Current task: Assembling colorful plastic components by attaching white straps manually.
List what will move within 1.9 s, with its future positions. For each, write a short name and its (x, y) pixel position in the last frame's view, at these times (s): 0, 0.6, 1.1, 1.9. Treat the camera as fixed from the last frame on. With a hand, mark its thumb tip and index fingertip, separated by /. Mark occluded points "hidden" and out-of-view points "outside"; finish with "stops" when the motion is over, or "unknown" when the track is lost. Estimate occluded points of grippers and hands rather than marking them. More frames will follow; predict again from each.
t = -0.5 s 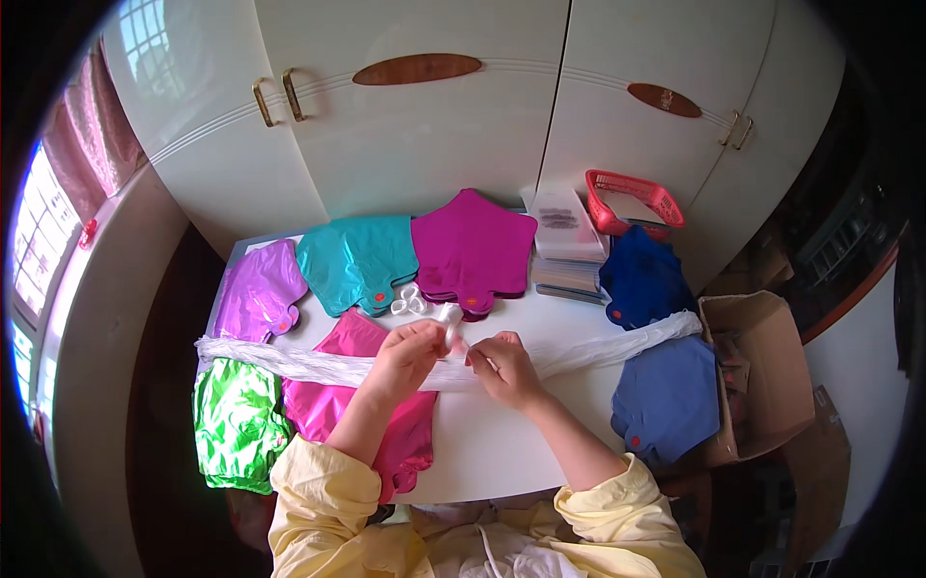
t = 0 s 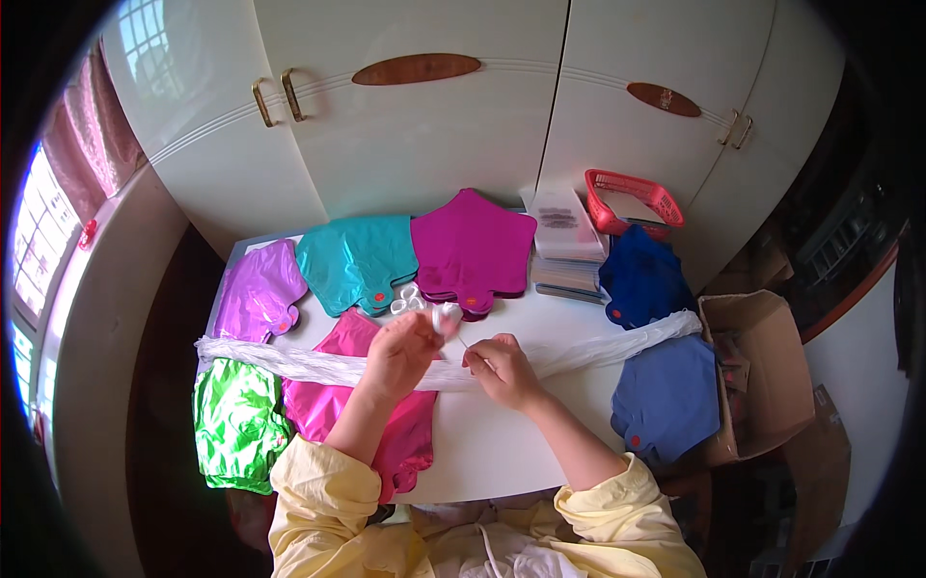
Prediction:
white strap: (440, 321) (454, 314) (448, 319) (466, 349)
left hand: (408, 317)/(437, 314) (436, 323)/(457, 321) (425, 319)/(447, 323) (456, 344)/(471, 350)
right hand: (470, 358)/(470, 365) (475, 352)/(475, 358) (478, 347)/(477, 351) (487, 338)/(484, 341)

